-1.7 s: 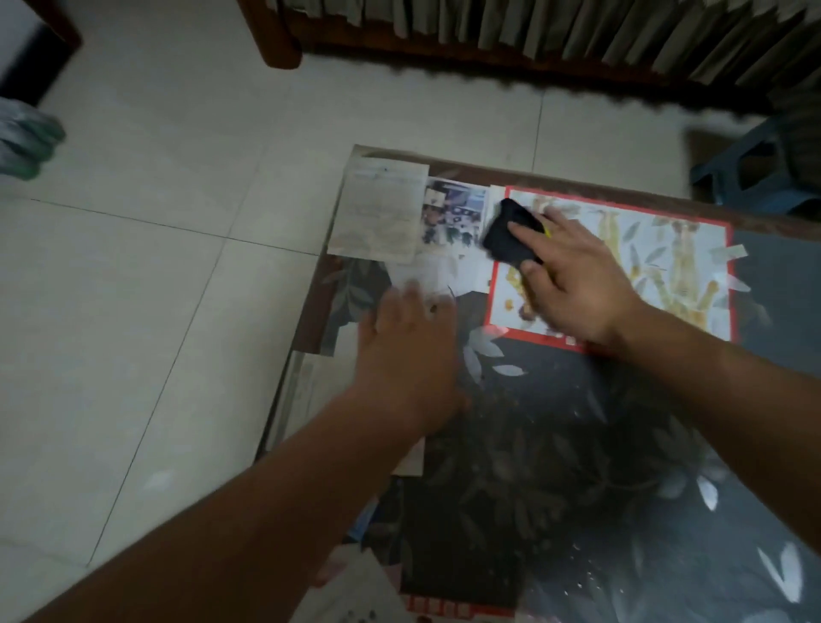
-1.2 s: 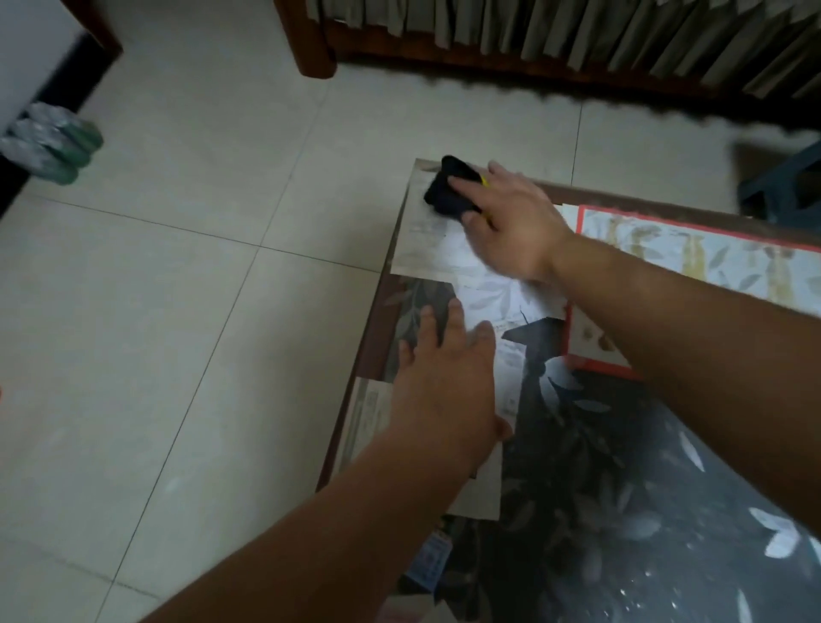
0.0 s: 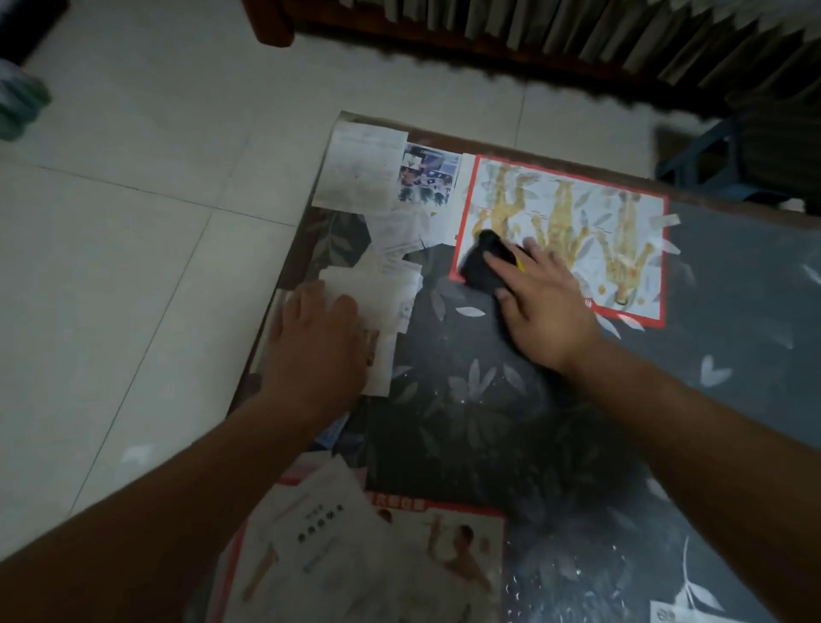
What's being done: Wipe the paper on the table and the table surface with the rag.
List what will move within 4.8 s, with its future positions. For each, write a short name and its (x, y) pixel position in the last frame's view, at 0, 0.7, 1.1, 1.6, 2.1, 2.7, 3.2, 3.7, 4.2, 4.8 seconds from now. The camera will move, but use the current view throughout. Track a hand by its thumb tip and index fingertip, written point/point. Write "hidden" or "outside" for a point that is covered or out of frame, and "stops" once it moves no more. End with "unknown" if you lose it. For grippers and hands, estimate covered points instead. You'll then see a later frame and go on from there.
black and yellow rag: (493, 263) (378, 358) (327, 223) (335, 372) (393, 437) (517, 327) (585, 342) (696, 281) (642, 360) (698, 376)
left hand: (360, 337)/(344, 316) (322, 410)/(320, 353) (313, 395)/(289, 363) (315, 448)/(293, 389) (372, 495)/(341, 394) (481, 509)/(438, 386) (485, 498)/(435, 385) (528, 518)/(515, 402) (521, 513)/(515, 400) (517, 519)/(515, 400)
right hand: (500, 285)/(488, 250) (399, 384)/(373, 349) (332, 240)/(329, 202) (350, 406)/(329, 364) (402, 478)/(388, 426) (527, 351)/(515, 310) (605, 380)/(578, 338) (714, 301)/(696, 270) (670, 388)/(633, 346) (722, 414)/(693, 366)

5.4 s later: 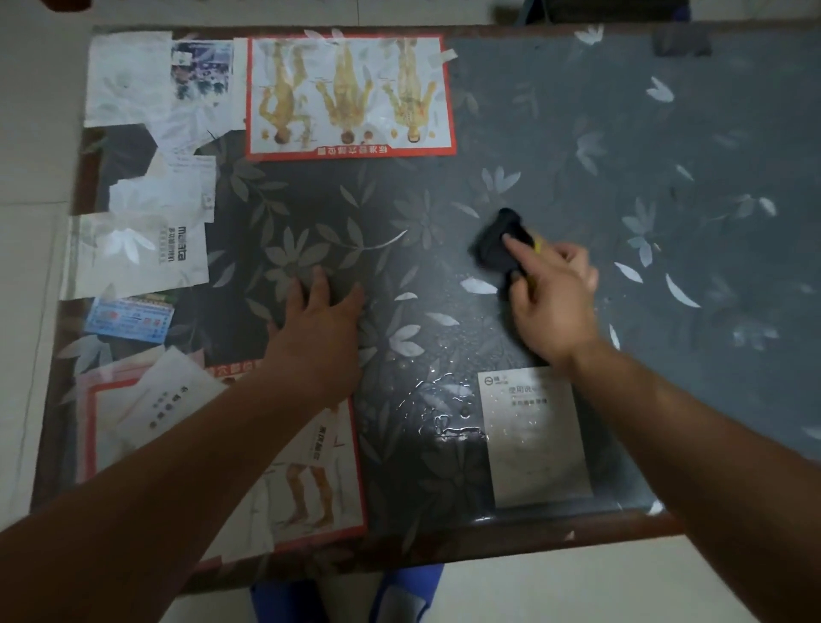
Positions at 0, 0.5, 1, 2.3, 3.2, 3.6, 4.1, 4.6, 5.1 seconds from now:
black and yellow rag: (505, 244) (563, 258) (561, 276) (515, 302) (327, 382) (322, 393) (326, 409) (316, 412) (310, 401)
left hand: (352, 348)/(355, 274) (355, 345)/(355, 274) (367, 341)/(359, 273) (341, 347)/(347, 302) (205, 409)/(215, 349) (206, 402)/(212, 351) (298, 381)/(293, 360) (250, 369)/(251, 384) (212, 426)/(197, 362)
right hand: (519, 278)/(504, 240) (572, 297)/(560, 254) (565, 310)/(558, 270) (524, 327)/(517, 291) (285, 420)/(285, 362) (318, 392)/(342, 351) (343, 374)/(362, 381) (339, 351)/(364, 360) (270, 432)/(291, 372)

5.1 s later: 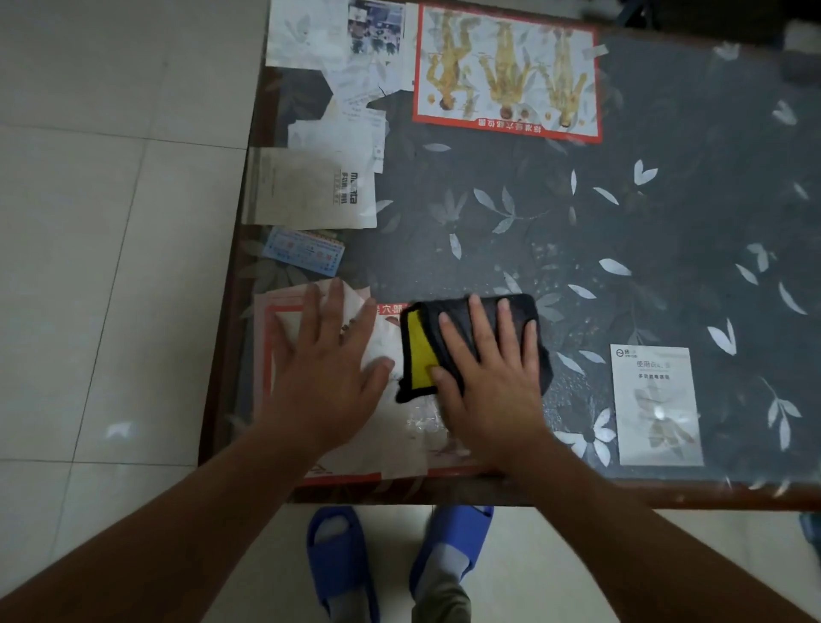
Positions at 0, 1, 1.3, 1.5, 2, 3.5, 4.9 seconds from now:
black and yellow rag: (470, 347) (511, 219) (457, 323) (460, 240) (456, 390) (628, 240) (662, 415)
left hand: (385, 355)/(368, 297) (391, 358)/(368, 294) (362, 367)/(328, 307) (312, 358)/(301, 311) (288, 357)/(287, 326) (497, 372)/(461, 276) (333, 404)/(325, 379)
right hand: (435, 369)/(445, 320) (467, 233)/(487, 188) (435, 361)/(425, 306) (417, 246)/(440, 203) (431, 416)/(437, 362) (593, 256)/(605, 217) (631, 420)/(651, 383)

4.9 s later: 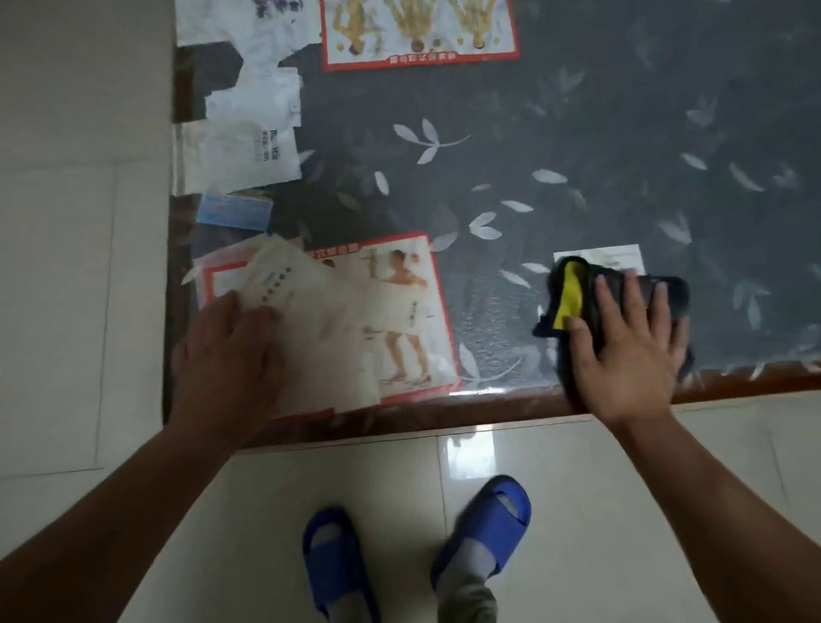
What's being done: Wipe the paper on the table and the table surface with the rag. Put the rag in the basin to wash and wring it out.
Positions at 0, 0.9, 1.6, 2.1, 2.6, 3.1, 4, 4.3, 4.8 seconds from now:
black and yellow rag: (613, 312) (498, 284) outside outside outside outside outside outside outside
left hand: (275, 347)/(267, 326) (245, 354)/(235, 335) outside outside outside outside outside outside outside
right hand: (580, 321)/(601, 285) (487, 310)/(498, 278) outside outside outside outside outside outside outside

